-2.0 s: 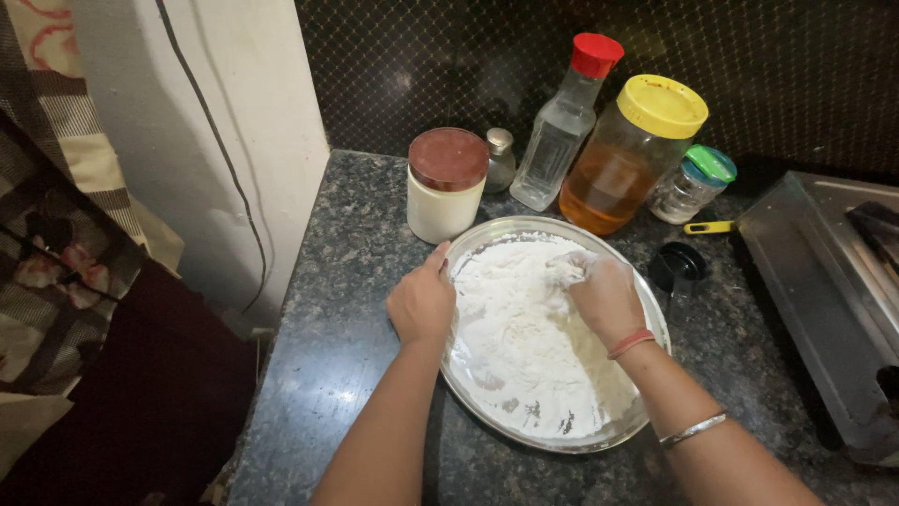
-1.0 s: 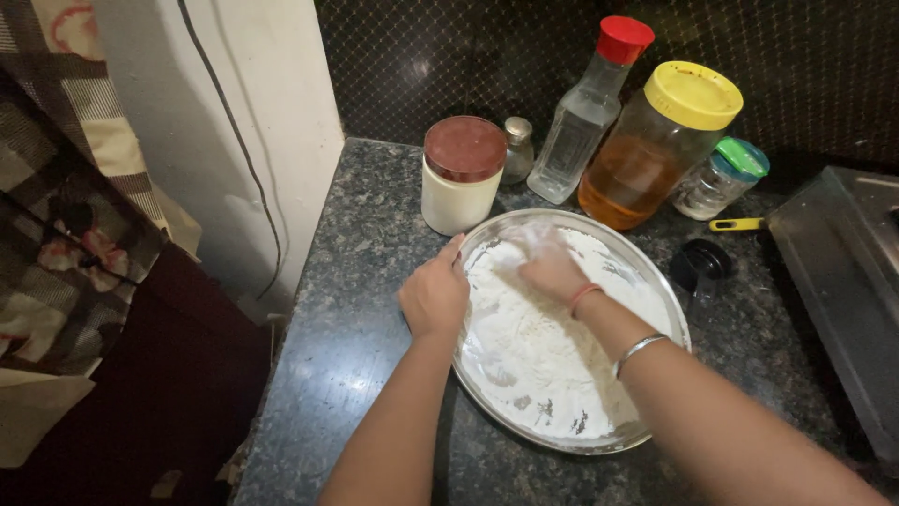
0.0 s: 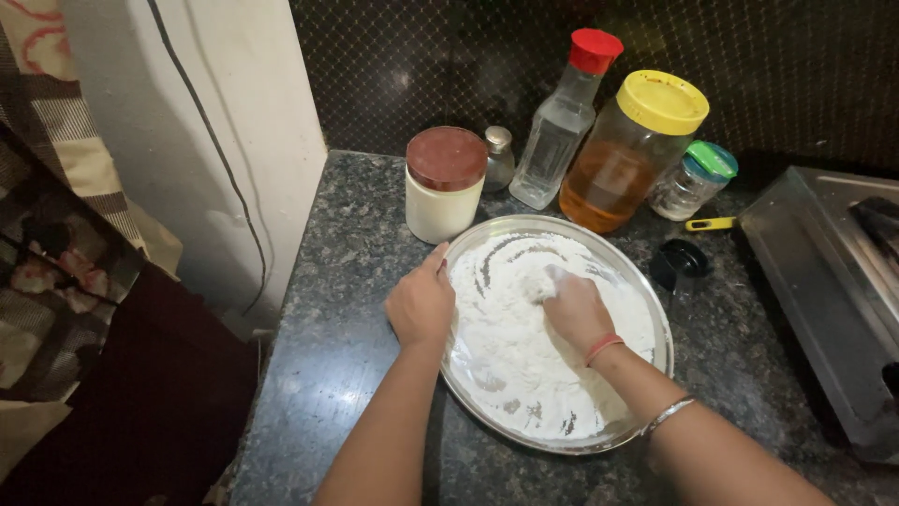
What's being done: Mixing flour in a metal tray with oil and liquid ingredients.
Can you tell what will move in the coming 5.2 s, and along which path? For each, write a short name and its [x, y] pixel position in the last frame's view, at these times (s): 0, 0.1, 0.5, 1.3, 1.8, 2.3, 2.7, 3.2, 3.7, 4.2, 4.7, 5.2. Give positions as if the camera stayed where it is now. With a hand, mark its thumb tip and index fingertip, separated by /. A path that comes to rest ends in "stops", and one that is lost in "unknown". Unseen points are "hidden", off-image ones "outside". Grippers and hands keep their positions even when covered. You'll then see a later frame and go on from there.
right hand: [552, 296]/[544, 274] [552, 289]/[551, 270] [560, 284]/[552, 266] [543, 334]/[519, 290] [570, 261]/[557, 286] [573, 283]/[567, 283] [569, 273]/[569, 281] [490, 254]/[483, 247] [521, 340]/[515, 326] [549, 343]/[522, 301] [555, 287]/[561, 299] [577, 293]/[571, 282]

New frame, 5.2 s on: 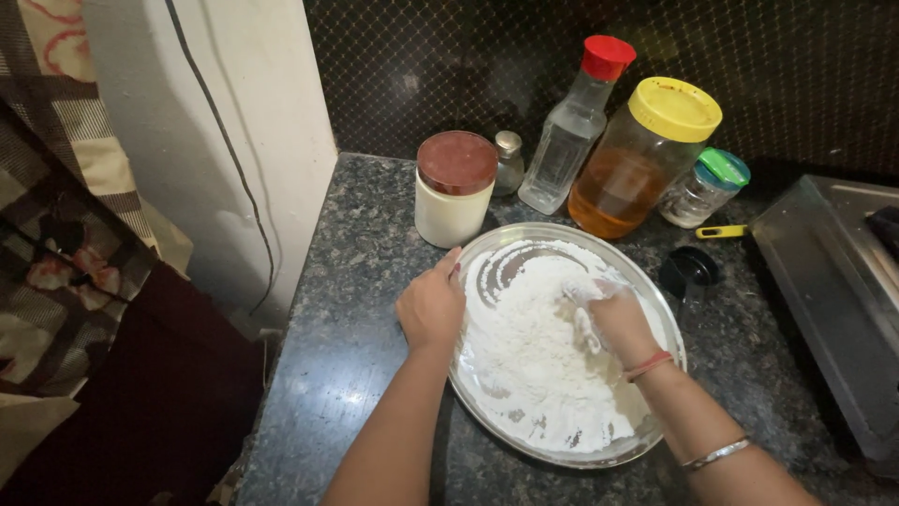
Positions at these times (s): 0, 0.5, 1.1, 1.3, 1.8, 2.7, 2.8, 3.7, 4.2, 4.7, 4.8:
right hand: [589, 300]/[582, 288] [549, 327]/[554, 273] [513, 314]/[528, 256] [533, 326]/[510, 285] [571, 283]/[571, 274] [597, 293]/[586, 297] [575, 293]/[582, 290] [561, 331]/[549, 285] [598, 273]/[584, 274] [593, 294]/[590, 290] [578, 279]/[577, 281]

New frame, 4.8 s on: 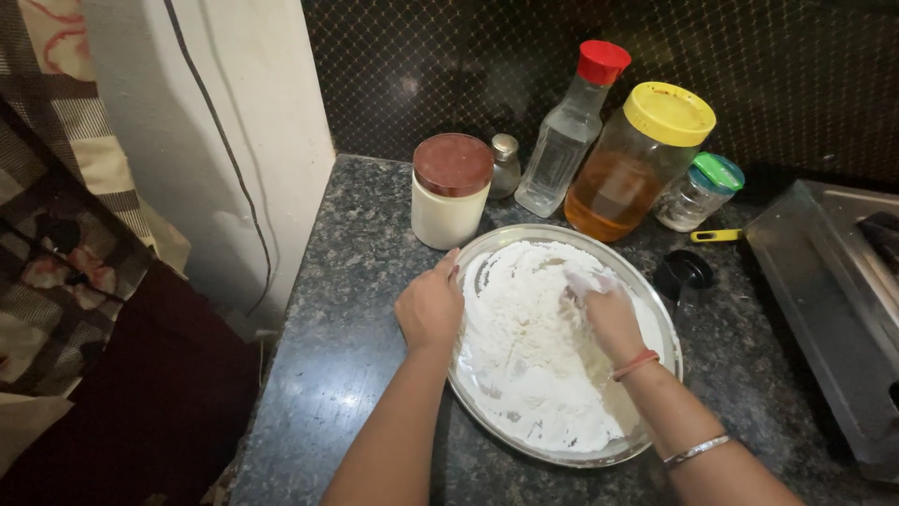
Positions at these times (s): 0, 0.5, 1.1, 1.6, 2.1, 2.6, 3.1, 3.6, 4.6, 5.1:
left hand: [454, 272]/[454, 252] [454, 271]/[454, 252] [454, 271]/[455, 252] [454, 272]/[455, 252] [455, 273]/[456, 252] [454, 271]/[455, 252] [451, 271]/[454, 252] [452, 272]/[455, 252] [461, 265]/[454, 253] [466, 249]/[454, 252]
right hand: [575, 280]/[573, 281] [546, 296]/[564, 261] [547, 312]/[543, 275] [577, 281]/[561, 281] [550, 319]/[553, 276] [570, 344]/[535, 314] [583, 300]/[581, 300] [570, 303]/[572, 299] [551, 246]/[537, 236] [508, 336]/[486, 317]

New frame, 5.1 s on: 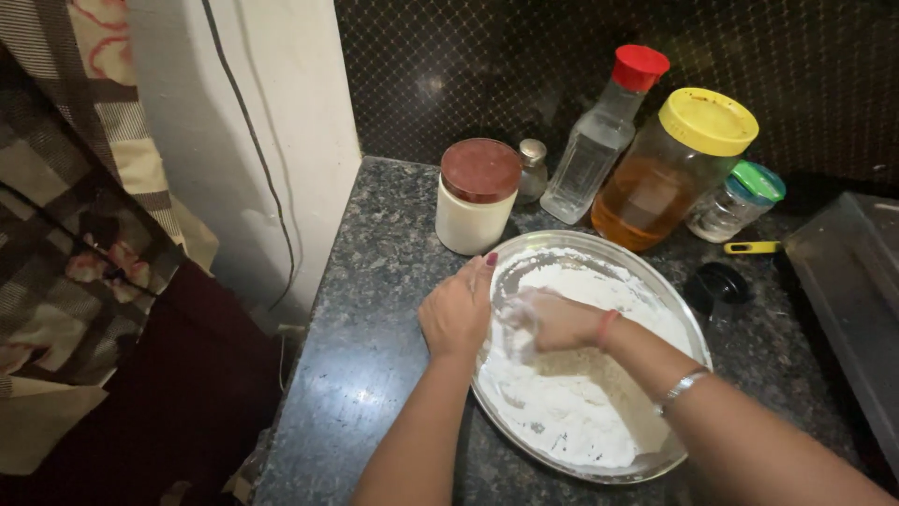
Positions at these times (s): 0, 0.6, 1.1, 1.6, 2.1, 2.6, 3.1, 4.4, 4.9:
left hand: [491, 260]/[478, 261] [480, 276]/[476, 262] stops
right hand: [531, 348]/[508, 328] [567, 376]/[551, 318] [603, 305]/[603, 304] [595, 312]/[577, 289] [579, 348]/[546, 324] [589, 301]/[579, 285] [602, 312]/[584, 301] [553, 352]/[535, 298] [589, 313]/[579, 282]

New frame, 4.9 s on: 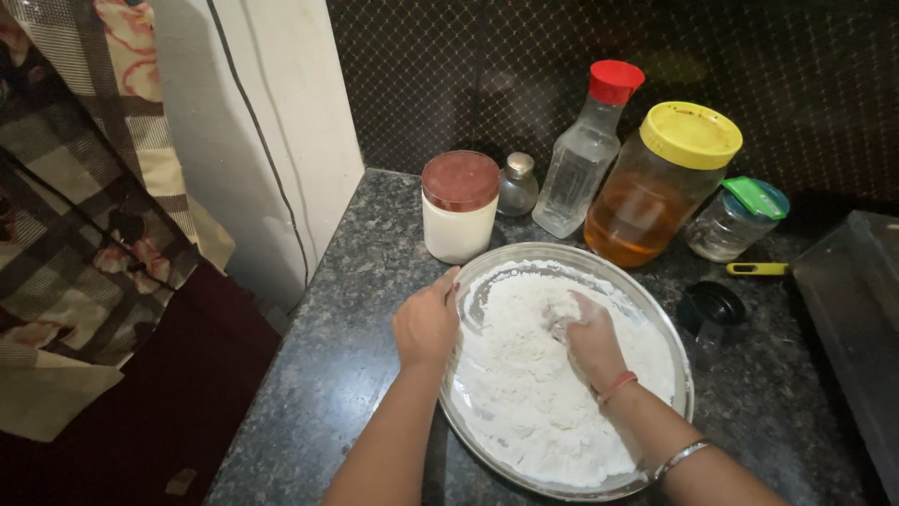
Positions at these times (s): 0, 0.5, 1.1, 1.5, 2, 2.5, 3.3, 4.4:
left hand: [455, 287]/[455, 270] [454, 289]/[455, 270] [453, 288]/[454, 271] [452, 288]/[456, 271] [453, 288]/[456, 271] [453, 289]/[456, 273] [449, 295]/[449, 275] [446, 322]/[442, 310]
right hand: [569, 323]/[560, 292] [566, 291]/[556, 306] [553, 282]/[560, 313] [515, 304]/[520, 277] [531, 333]/[509, 312] [550, 309]/[547, 305] [549, 312]/[552, 304] [547, 299]/[555, 290]

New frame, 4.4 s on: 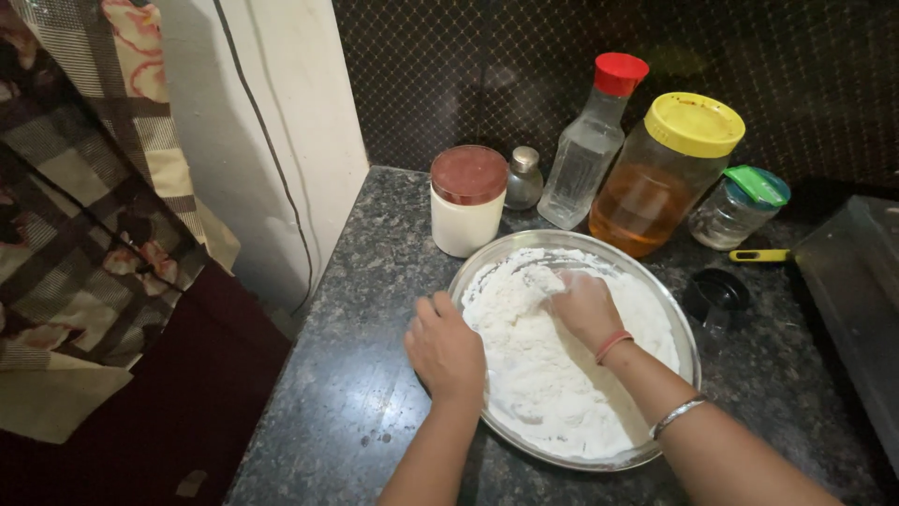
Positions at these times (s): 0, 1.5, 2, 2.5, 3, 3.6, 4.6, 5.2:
left hand: [451, 317]/[447, 305] [451, 306]/[448, 295] [482, 276]/[469, 271] [601, 317]/[593, 317] [615, 323]/[613, 313] [655, 354]/[622, 339] [643, 358]/[634, 338] [636, 358]/[625, 346]
right hand: [550, 293]/[557, 284] [558, 270]/[548, 272] [561, 279]/[561, 270] [598, 244]/[582, 246] [594, 247]/[579, 254] [597, 247]/[580, 252] [609, 240]/[601, 243] [612, 239]/[600, 241]

